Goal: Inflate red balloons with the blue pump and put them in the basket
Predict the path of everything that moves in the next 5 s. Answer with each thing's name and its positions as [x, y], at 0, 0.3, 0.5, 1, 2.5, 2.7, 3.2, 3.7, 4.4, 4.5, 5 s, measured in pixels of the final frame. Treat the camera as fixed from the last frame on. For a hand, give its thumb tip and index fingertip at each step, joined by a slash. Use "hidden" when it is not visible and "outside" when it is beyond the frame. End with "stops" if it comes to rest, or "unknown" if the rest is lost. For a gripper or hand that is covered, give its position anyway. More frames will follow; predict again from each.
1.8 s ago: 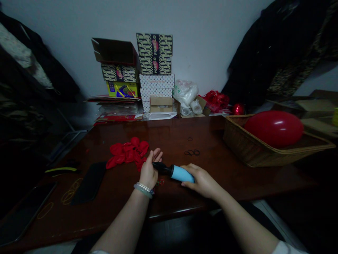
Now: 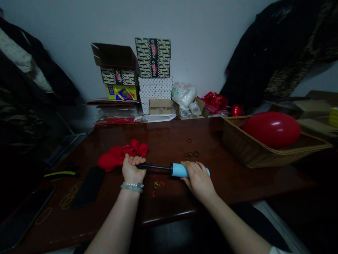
blue balloon pump: [176, 170] [176, 171] [173, 172] [170, 172] [174, 169] [176, 171] [171, 173] [178, 169] [170, 172] [168, 172] [177, 171]
red balloon: [108, 162] [116, 168] [122, 167] [111, 164] [106, 163] [110, 165] [118, 164] [111, 165] [117, 163] [116, 166] [111, 166]
left hand: [129, 153]/[130, 163] [135, 154]/[137, 166] [141, 155]/[143, 167] [134, 155]/[134, 164] [131, 153]/[131, 164] [133, 154]/[133, 165] [141, 154]/[143, 168] [134, 154]/[135, 165] [142, 155]/[142, 167] [139, 154]/[139, 167] [133, 155]/[133, 167]
right hand: [183, 175]/[181, 163] [183, 177]/[180, 164] [179, 177]/[177, 165] [177, 178]/[175, 165] [182, 176]/[180, 161] [183, 176]/[181, 162] [178, 179]/[176, 165] [186, 175]/[183, 162] [176, 179]/[176, 164] [176, 179]/[175, 164] [183, 178]/[181, 163]

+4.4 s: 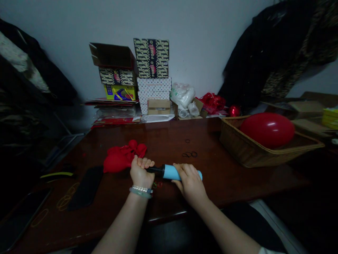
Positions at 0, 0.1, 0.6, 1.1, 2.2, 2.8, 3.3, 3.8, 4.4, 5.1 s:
blue balloon pump: [168, 172] [166, 172] [174, 170] [168, 173] [169, 172] [174, 170] [167, 174] [177, 168] [169, 172] [172, 171]
red balloon: [115, 163] [114, 166] [109, 167] [117, 164] [118, 163] [103, 164] [116, 165] [110, 165] [120, 164] [114, 163]
left hand: [140, 155]/[139, 167] [137, 155]/[136, 167] [131, 155]/[131, 167] [142, 155]/[140, 168] [142, 154]/[141, 168] [128, 153]/[127, 167] [141, 156]/[139, 170] [132, 154]/[131, 166] [138, 153]/[141, 167] [134, 154]/[136, 167]
right hand: [174, 179]/[173, 164] [174, 179]/[173, 164] [181, 178]/[178, 163] [175, 179]/[174, 165] [174, 178]/[174, 164] [181, 175]/[180, 162] [173, 179]/[173, 165] [184, 172]/[182, 159] [175, 180]/[175, 165] [177, 179]/[177, 163]

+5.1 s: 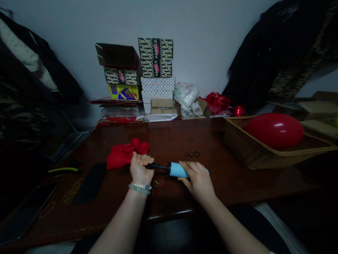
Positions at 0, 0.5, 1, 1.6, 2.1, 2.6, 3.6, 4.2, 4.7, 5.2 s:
red balloon: [117, 159] [111, 159] [110, 160] [115, 157] [106, 160] [120, 160] [121, 160] [108, 160] [120, 160] [115, 165]
left hand: [137, 151]/[138, 164] [133, 149]/[133, 162] [129, 150]/[131, 162] [136, 148]/[139, 164] [125, 151]/[128, 164] [142, 153]/[142, 166] [142, 152]/[143, 165] [129, 150]/[130, 162] [141, 153]/[142, 165] [134, 153]/[136, 163]

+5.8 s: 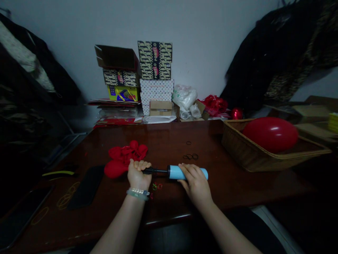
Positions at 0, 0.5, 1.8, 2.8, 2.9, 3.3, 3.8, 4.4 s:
red balloon: [115, 169] [113, 164] [104, 165] [117, 166] [111, 166] [103, 167] [117, 166] [104, 165]
left hand: [133, 158]/[135, 168] [134, 155]/[135, 167] [127, 154]/[127, 164] [138, 157]/[141, 169] [134, 155]/[135, 167] [126, 155]/[127, 167] [140, 157]/[141, 170] [127, 154]/[128, 166]

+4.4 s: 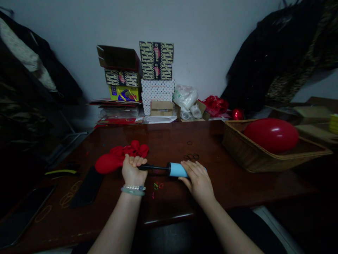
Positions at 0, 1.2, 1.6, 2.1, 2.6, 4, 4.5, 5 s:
red balloon: [107, 164] [112, 164] [110, 165] [121, 165] [107, 165] [103, 166] [120, 166] [106, 166]
left hand: [130, 153]/[131, 164] [134, 154]/[135, 165] [131, 154]/[133, 165] [142, 156]/[144, 167] [129, 153]/[131, 164] [125, 154]/[127, 164] [141, 156]/[143, 167] [130, 156]/[132, 165]

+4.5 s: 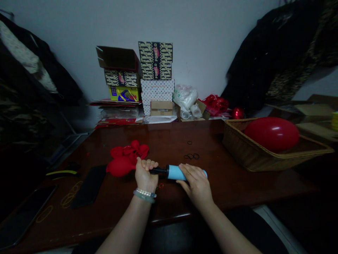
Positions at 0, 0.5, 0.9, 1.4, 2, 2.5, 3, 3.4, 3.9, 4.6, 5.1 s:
red balloon: [119, 167] [106, 167] [108, 167] [116, 166] [110, 166] [107, 168] [121, 167] [102, 168] [118, 168] [106, 168] [124, 166]
left hand: [141, 156]/[142, 168] [130, 157]/[131, 166] [130, 156]/[131, 168] [139, 156]/[141, 169] [132, 155]/[133, 166] [129, 156]/[130, 167] [143, 157]/[145, 170] [126, 155]/[128, 167] [138, 158]/[142, 171] [127, 156]/[129, 168] [142, 158]/[147, 170]

